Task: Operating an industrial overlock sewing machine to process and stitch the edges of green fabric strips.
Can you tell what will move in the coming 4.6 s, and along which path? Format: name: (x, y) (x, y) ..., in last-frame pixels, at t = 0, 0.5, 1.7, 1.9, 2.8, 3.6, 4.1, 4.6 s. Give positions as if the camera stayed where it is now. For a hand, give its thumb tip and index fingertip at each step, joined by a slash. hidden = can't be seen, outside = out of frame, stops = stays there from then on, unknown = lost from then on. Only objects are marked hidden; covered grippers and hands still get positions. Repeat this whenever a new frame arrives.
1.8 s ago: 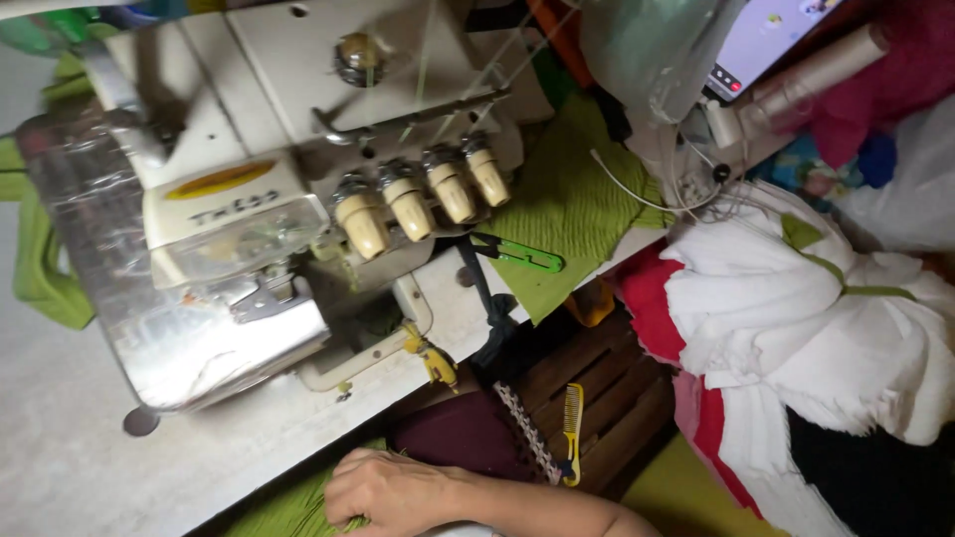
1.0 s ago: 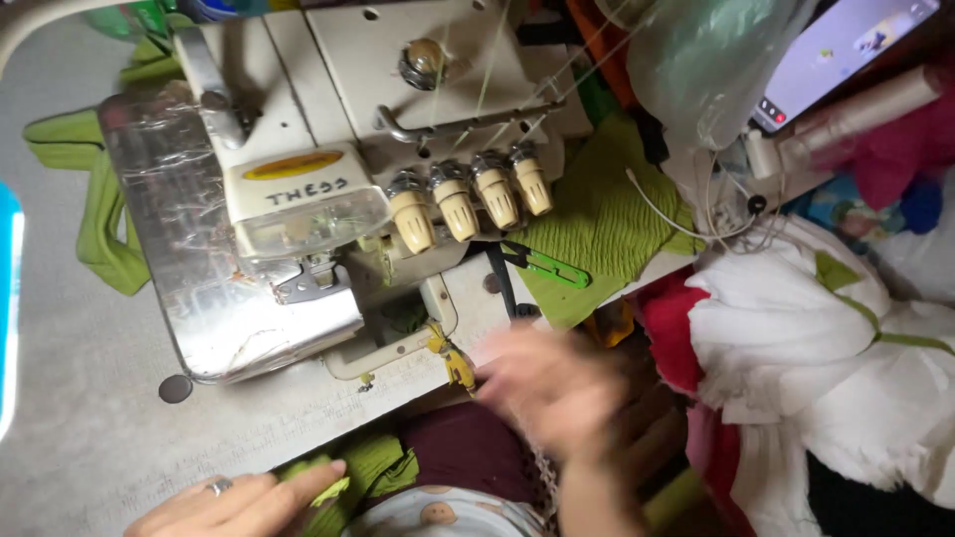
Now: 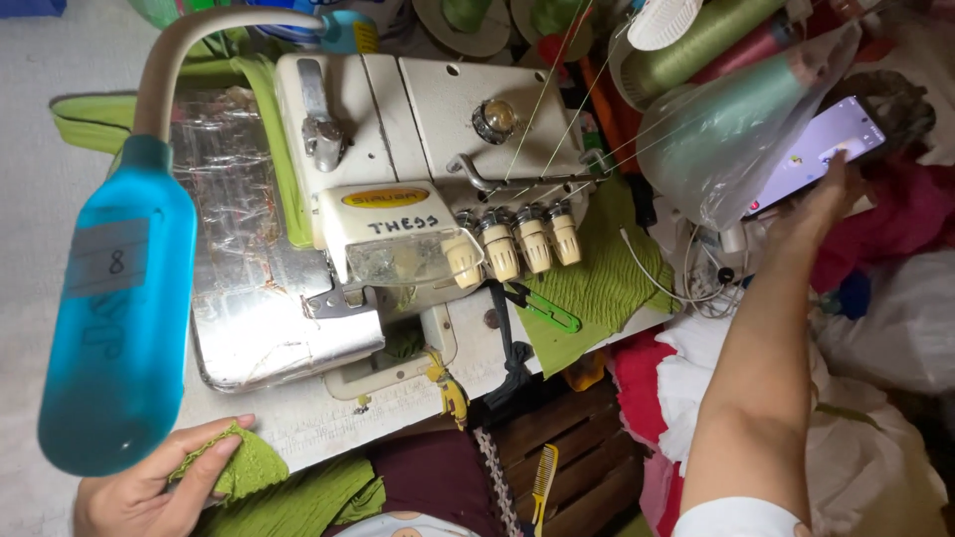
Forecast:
green fabric strip: (246, 464) (247, 463) (376, 395) (371, 398) (361, 423) (376, 449) (380, 438) (365, 409)
left hand: (227, 440)/(241, 411) (239, 438)/(243, 415) (265, 351)/(271, 325) (252, 396)/(234, 373) (230, 323)/(235, 324) (371, 387)/(363, 315) (371, 371)/(357, 302) (353, 392)/(345, 321)
right hand: (828, 152)/(848, 158) (755, 178)/(826, 196) (421, 488)/(433, 433) (449, 448)/(457, 443) (432, 477)/(437, 453) (379, 525)/(371, 526) outside unknown

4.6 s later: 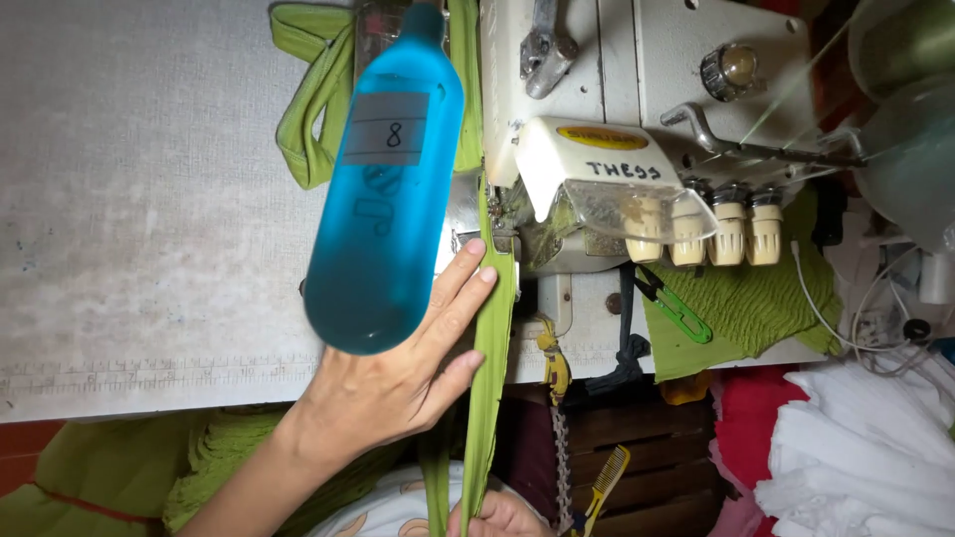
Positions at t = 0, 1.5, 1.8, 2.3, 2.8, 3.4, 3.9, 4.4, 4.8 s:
green fabric strip: (489, 365) (489, 335) (482, 347) (484, 359) (488, 368) (493, 362) (495, 339) (506, 337) (499, 335)
left hand: (478, 344)/(492, 272) (443, 495)/(444, 446) (461, 518)/(431, 439) outside outside (468, 340)/(504, 294) (468, 350)/(502, 300) (464, 354)/(501, 290) (442, 350)/(489, 282)

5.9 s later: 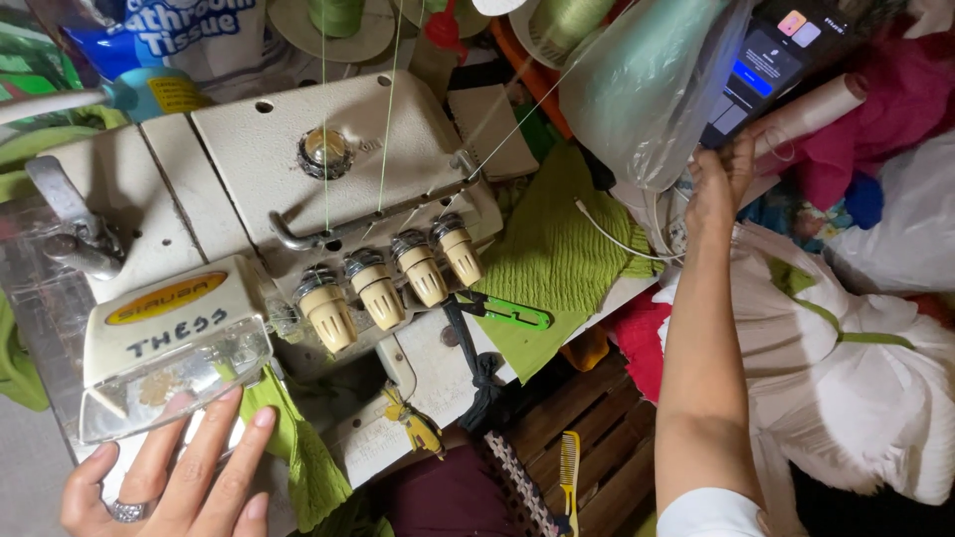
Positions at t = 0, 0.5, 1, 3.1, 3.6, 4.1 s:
green fabric strip: (301, 455) (299, 455) (301, 455) (277, 455) (281, 447) (288, 447)
left hand: (235, 491)/(262, 408) (232, 488)/(259, 403) (248, 498)/(261, 406) (250, 526)/outside (241, 501)/(209, 529) (337, 526)/outside
right hand: (699, 156)/(719, 129) (701, 149)/(720, 136) (699, 152)/(721, 126) (694, 144)/(750, 123) (693, 145)/(745, 119) (735, 121)/(770, 103)

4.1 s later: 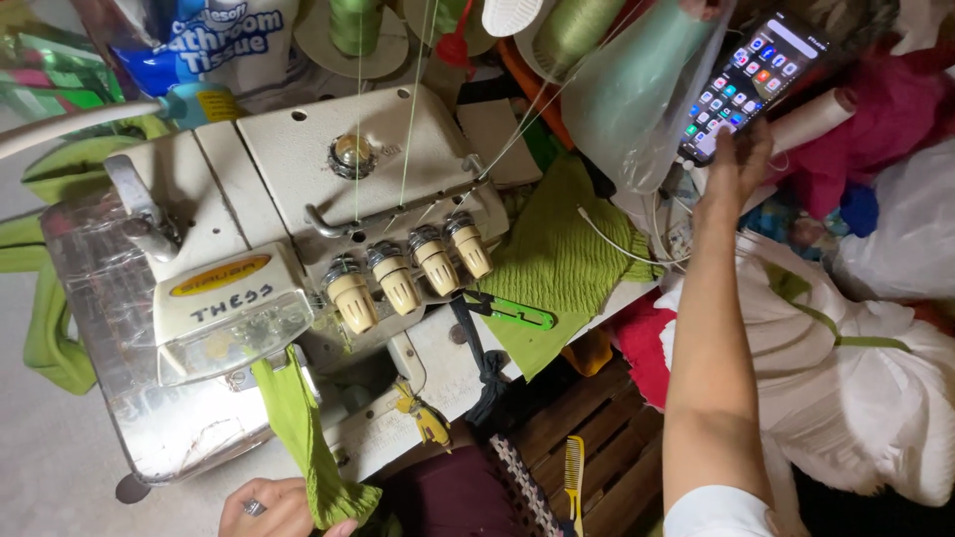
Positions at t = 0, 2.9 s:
green fabric strip: (303, 437) (327, 460)
smartphone: (751, 87) (734, 104)
left hand: (350, 513)/(333, 527) outside
right hand: (726, 131)/(758, 113) outside

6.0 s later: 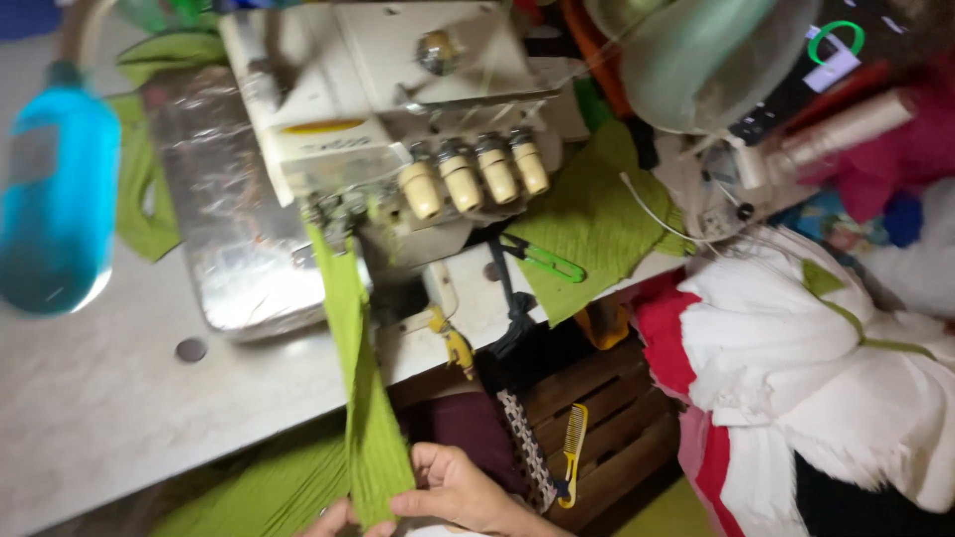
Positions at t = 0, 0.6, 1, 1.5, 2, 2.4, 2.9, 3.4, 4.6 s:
green fabric strip: (363, 380) (374, 357) (374, 366) (378, 363) (390, 366) (374, 358) (361, 325) (349, 302) hidden
left hand: (383, 526)/(381, 499) (390, 523)/outside outside outside/(393, 530) outside/(367, 531) (298, 310)/(324, 271) (294, 309)/(327, 276) (287, 319)/(320, 278) (169, 181)/(191, 156)
right hand: (394, 506)/(401, 483) (396, 507)/(411, 496) (397, 521)/(390, 505) outside/(387, 524) outside outside/(425, 533) (387, 461)/(391, 457) (372, 379)/(380, 332) (388, 372)/(371, 357)

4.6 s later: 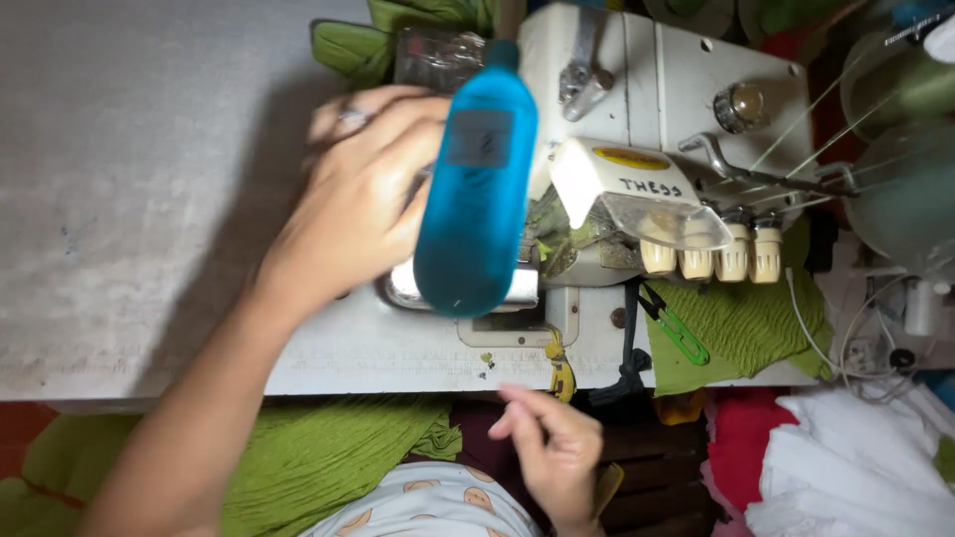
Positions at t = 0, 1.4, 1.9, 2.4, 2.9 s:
green fabric strip: hidden hidden hidden (475, 461) (532, 401)

